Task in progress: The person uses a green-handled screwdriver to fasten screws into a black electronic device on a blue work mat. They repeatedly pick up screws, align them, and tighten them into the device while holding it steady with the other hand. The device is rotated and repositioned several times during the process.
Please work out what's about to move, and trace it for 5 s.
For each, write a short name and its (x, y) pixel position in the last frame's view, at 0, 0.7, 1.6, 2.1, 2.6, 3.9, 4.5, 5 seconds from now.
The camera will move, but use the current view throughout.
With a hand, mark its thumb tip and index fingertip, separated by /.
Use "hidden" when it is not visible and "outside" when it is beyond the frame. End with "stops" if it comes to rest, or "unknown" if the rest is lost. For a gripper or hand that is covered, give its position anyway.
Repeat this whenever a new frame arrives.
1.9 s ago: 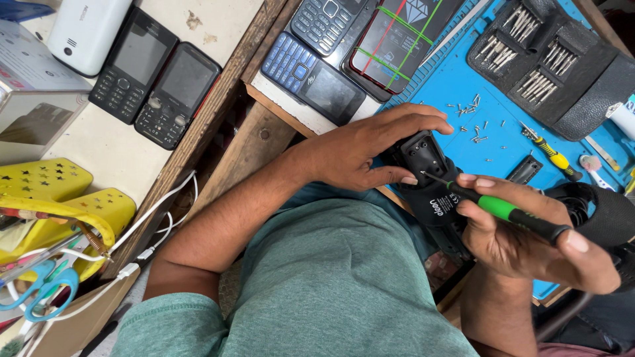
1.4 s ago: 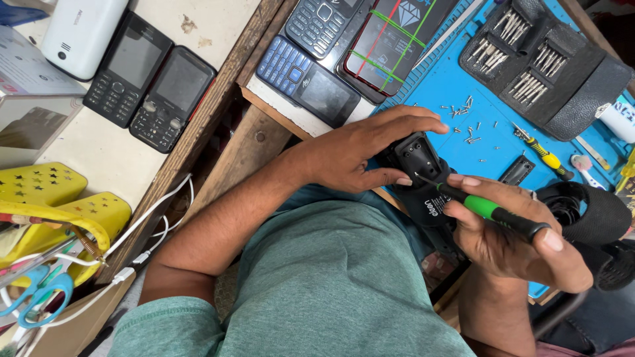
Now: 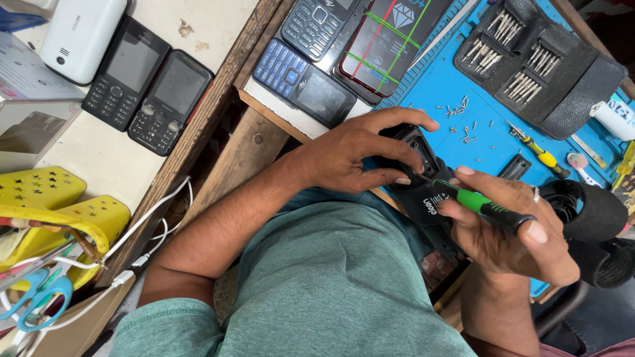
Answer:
green and black screwdriver: (474, 201) (479, 195) (484, 184) (481, 187) (481, 190) (485, 182) (480, 188) (488, 176)
left hand: (405, 189)/(416, 175) (406, 187)/(419, 172) (409, 190)/(438, 145) (409, 192)/(441, 141) (409, 193)/(440, 139) (414, 191)/(443, 129) stops
right hand: (444, 198)/(530, 218) (451, 193)/(549, 204) (455, 195)/(550, 187) (448, 193)/(561, 181) (456, 207)/(549, 193) (475, 187)/(556, 187) (469, 195)/(550, 190) (476, 181)/(566, 177)

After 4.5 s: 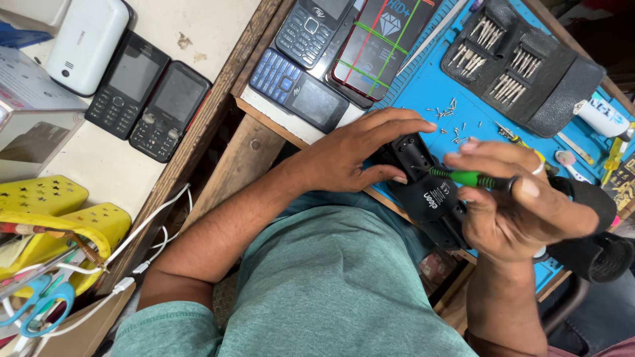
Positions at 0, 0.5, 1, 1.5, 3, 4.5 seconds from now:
green and black screwdriver: (466, 178) (474, 168) (468, 184) (490, 167) (490, 170) (448, 183)
right hand: (457, 187)/(530, 176) (464, 174)/(546, 163) (472, 189)/(529, 176) (474, 181)/(550, 161) (486, 175)/(552, 164) (437, 196)/(435, 170)

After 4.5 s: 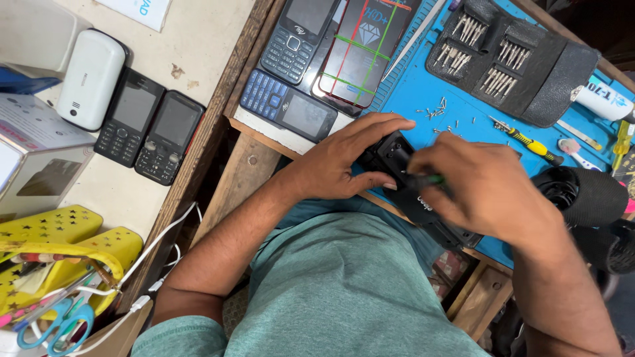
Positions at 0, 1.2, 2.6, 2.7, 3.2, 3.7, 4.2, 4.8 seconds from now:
green and black screwdriver: (433, 179) (470, 184) (449, 208) (473, 212) (479, 224) (470, 234) (476, 235) (482, 234)
black cylindrical electronic device: (417, 192) (417, 195) (438, 172) (438, 171) (440, 182) stops
left hand: (394, 194)/(413, 125) (392, 192)/(412, 134) (408, 189)/(406, 172) (408, 191)/(405, 173) (420, 179)/(407, 165) (418, 185)/(412, 165) (406, 182)/(406, 171) (406, 178)/(409, 164)
right hand: (424, 193)/(418, 167) (467, 188)/(532, 192) (460, 228)/(432, 189) (503, 236)/(452, 198) (429, 240)/(484, 194) (432, 225)/(469, 192) (438, 222)/(474, 191) (442, 222)/(476, 186)

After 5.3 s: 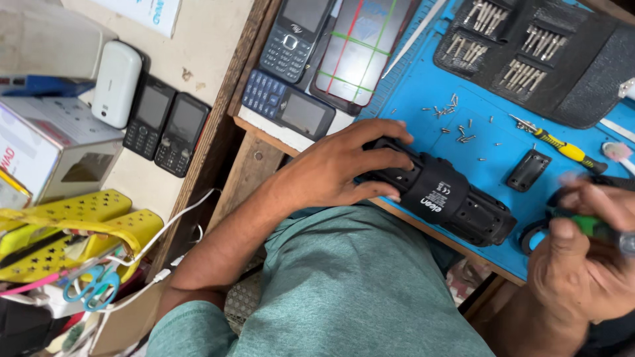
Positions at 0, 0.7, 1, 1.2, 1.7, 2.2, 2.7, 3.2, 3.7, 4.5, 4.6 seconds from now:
green and black screwdriver: (585, 225) (446, 183) (434, 181) (425, 184) (424, 179) (474, 170) (412, 183) (404, 195) (542, 152) (516, 122) (568, 139)
black cylindrical electronic device: (438, 191) (410, 189) (409, 190) (408, 191) (408, 190) (408, 194) (393, 188) (391, 182) (419, 195) (426, 193) (429, 191)
left hand: (398, 201)/(406, 167) (386, 195)/(389, 171) (386, 195)/(390, 171) (385, 195)/(389, 171) (384, 194)/(390, 172) (382, 196)/(395, 134) (382, 199)/(400, 119) (384, 199)/(404, 124) (382, 200)/(404, 130) (388, 207)/(411, 136) (389, 207)/(409, 137)
right hand: (561, 216)/(589, 196) (439, 174)/(502, 194) (423, 175)/(477, 186) (410, 184)/(476, 189) (420, 184)/(472, 183) (461, 168)/(469, 133) (413, 192)/(391, 170) (406, 204)/(390, 179) (485, 137)/(493, 133) (502, 113)/(496, 101) (545, 121)/(552, 101)

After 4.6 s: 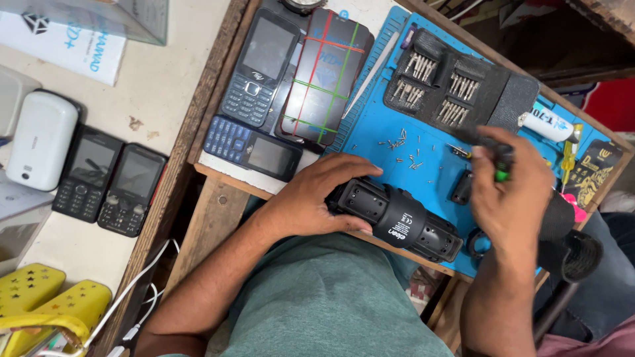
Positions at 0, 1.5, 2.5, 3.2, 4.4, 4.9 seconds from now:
green and black screwdriver: (501, 164) (481, 167) (453, 185) (441, 207) (435, 177) (454, 231)
black cylindrical electronic device: (401, 219) (403, 212) (403, 216) (388, 219) (381, 216) (381, 218)
small black cover plate: (463, 187) (455, 191) (441, 175) hidden (396, 206) (396, 206)
left hand: (367, 238)/(376, 171) (368, 233)/(375, 179) (368, 234)/(376, 179) (363, 235)/(366, 178) (362, 228)/(359, 174) (361, 231)/(358, 177)
right hand: (482, 149)/(485, 132) (475, 170)/(484, 164) (433, 188)/(439, 177) (411, 215)/(413, 202) (434, 176)/(422, 149) (459, 237)/(537, 234)

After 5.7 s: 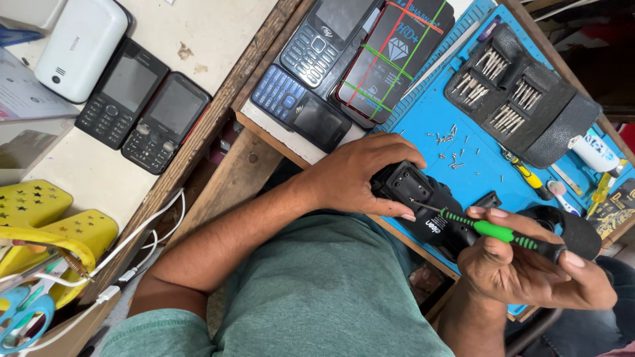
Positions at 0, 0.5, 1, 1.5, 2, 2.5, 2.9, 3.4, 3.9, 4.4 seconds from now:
green and black screwdriver: (493, 231) (481, 236) (474, 234) (474, 218) (470, 226) (476, 218) (465, 231) (463, 221) (475, 215) (476, 210)
right hand: (493, 233)/(558, 258) (472, 243)/(545, 268) (457, 237)/(532, 258) (451, 221)/(539, 237) (431, 229)/(527, 245) (435, 235)/(534, 241) (435, 239)/(512, 237) (435, 233)/(513, 226) (439, 232)/(523, 235) (435, 220)/(511, 220)

